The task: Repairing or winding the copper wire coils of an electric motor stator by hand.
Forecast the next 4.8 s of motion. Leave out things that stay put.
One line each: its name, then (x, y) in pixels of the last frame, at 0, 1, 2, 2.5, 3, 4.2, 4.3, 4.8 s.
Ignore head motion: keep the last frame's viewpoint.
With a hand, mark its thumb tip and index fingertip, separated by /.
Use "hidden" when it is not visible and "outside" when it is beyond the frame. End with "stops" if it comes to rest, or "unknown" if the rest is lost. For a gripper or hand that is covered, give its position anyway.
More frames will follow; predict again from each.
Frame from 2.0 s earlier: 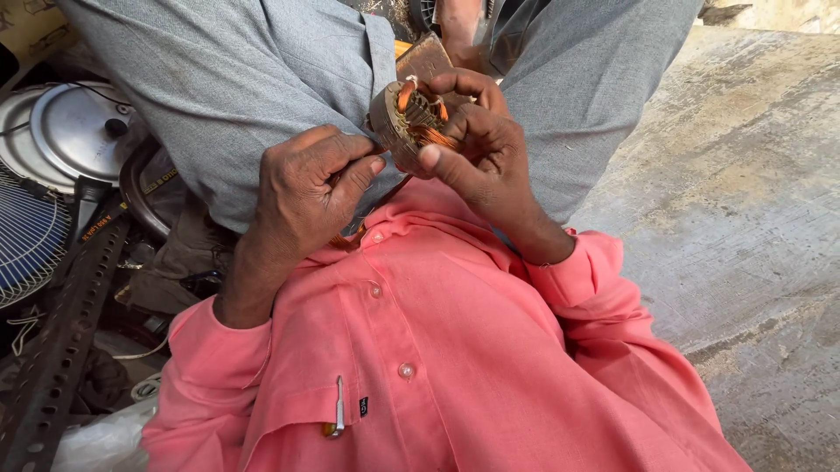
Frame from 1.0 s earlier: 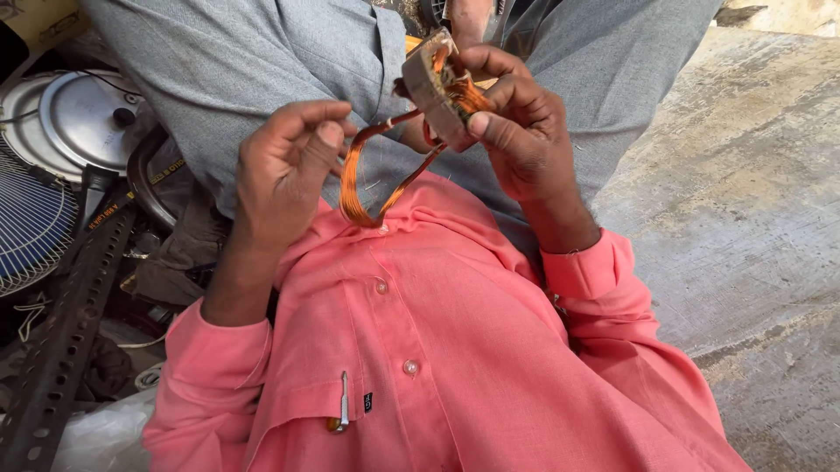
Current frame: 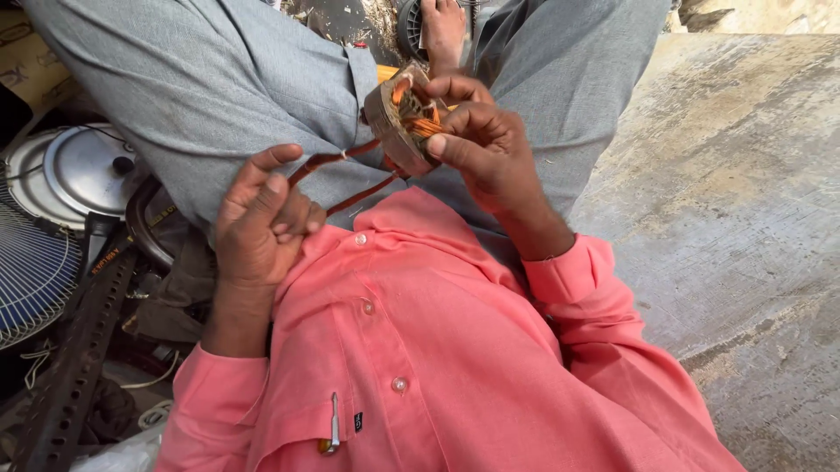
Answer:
motor stator with copper coils: (406, 123) (413, 150) (205, 95) (156, 58) (133, 77) (152, 65) (157, 68) (112, 40)
left hand: (269, 180)/(290, 147) (390, 198)/(390, 186) (201, 119)/(190, 116) (109, 92)/(105, 104) (144, 145)/(111, 106) (124, 99)/(137, 100) (133, 102)/(143, 99) (80, 115)/(56, 94)
right hand: (441, 144)/(451, 143) (420, 209)/(411, 186) (249, 151)/(210, 132) (202, 71)/(176, 64) (190, 96)/(145, 77) (199, 85)/(154, 73) (192, 94)/(154, 80) (178, 82)/(138, 70)

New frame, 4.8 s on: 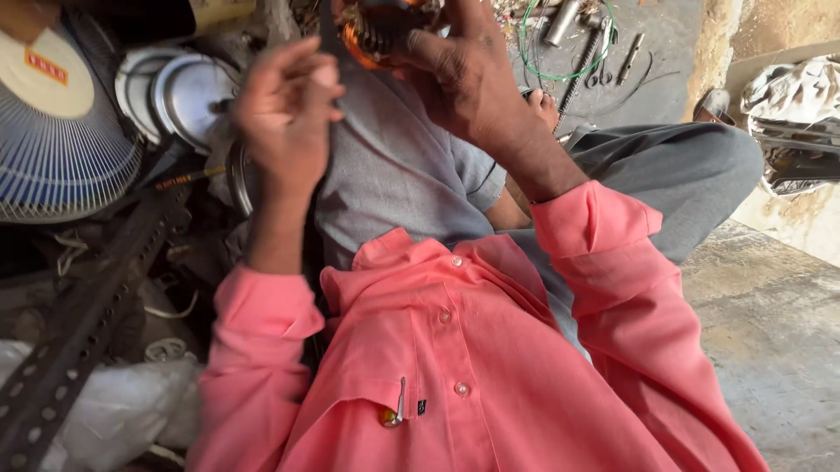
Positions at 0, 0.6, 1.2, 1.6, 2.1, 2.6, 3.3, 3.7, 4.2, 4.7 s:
motor stator with copper coils: (387, 26) (396, 28) (394, 22) (394, 7) (421, 127) (465, 202) (462, 195) (446, 190) (413, 137) (401, 100)
left hand: (317, 62)/(309, 40) (360, 60)/(357, 35) (363, 66)/(348, 15) (371, 28)/outside (395, 109)/(412, 61) (450, 182)/(472, 179) (467, 159)/(496, 152) (451, 158)/(480, 146) (431, 116)/(444, 85) (386, 124)/(387, 107)
right hand: (404, 75)/(393, 54) (409, 74)/(395, 46) (402, 70)/(388, 44) (402, 74)/(400, 48) (536, 139)/(568, 81) (504, 198)/(489, 153) (565, 228)/(576, 210) (522, 236)/(510, 215) (442, 173)/(436, 146) (431, 140)/(428, 118)

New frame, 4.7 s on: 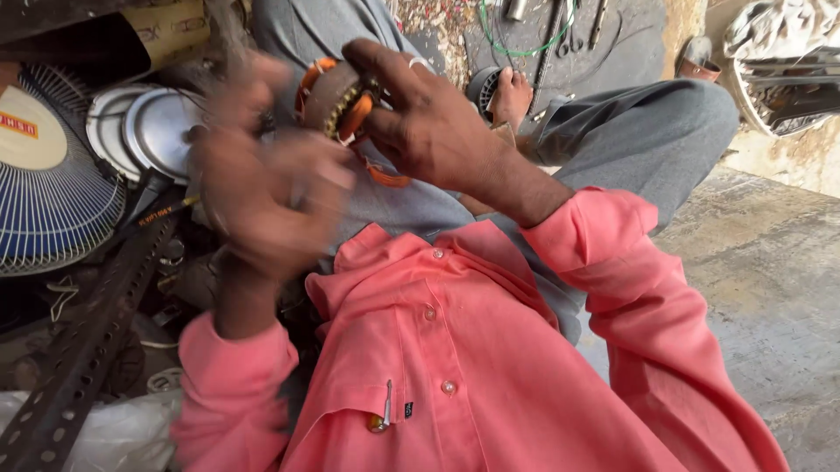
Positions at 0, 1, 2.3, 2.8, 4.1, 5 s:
motor stator with copper coils: (336, 102) (334, 101) (325, 111) (301, 144) (354, 99) (356, 104)
left hand: (312, 131)/(306, 115) (366, 135)/(354, 126) (366, 155)/(344, 143) (326, 169)/(322, 147) (342, 151)/(366, 39) (346, 125)/(367, 21)
right hand: (376, 138)/(367, 116) (376, 131)/(363, 110) (362, 152)/(350, 123) (348, 164)/(333, 145) (395, 128)/(368, 73) (415, 121)/(418, 127)

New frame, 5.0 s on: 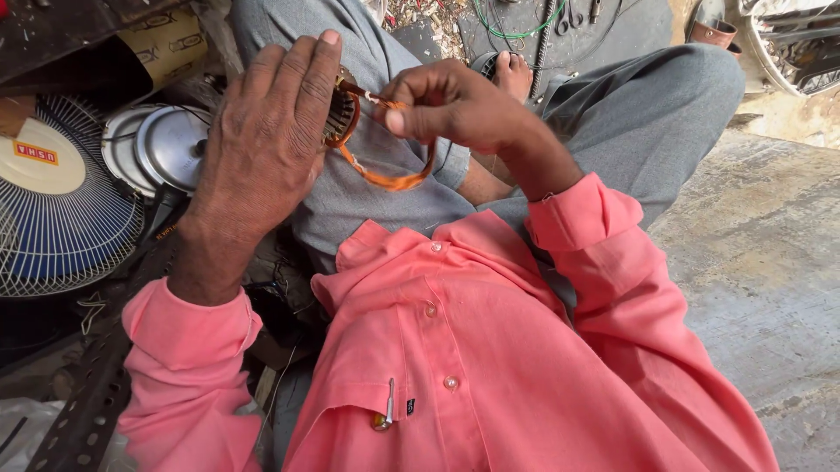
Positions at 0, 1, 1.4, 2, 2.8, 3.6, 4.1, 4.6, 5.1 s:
motor stator with copper coils: (328, 111) (328, 129) (326, 128) (326, 130) (331, 129) (330, 130) (338, 141) (341, 152) (353, 186)
left hand: (324, 133)/(325, 31) (333, 163)/(321, 52) (333, 167)/(318, 49) (331, 167)/(307, 45) (333, 168)/(319, 48) (333, 169)/(302, 45) (341, 173)/(322, 74) (358, 184)/(322, 90) (368, 217)/(332, 134)
right hand: (391, 122)/(396, 128) (400, 120)/(394, 107) (450, 95)/(430, 96) (439, 94)/(446, 64) (375, 108)/(382, 107) (426, 95)/(428, 64) (446, 86)/(415, 86) (406, 130)/(389, 125) (394, 173)/(376, 159)

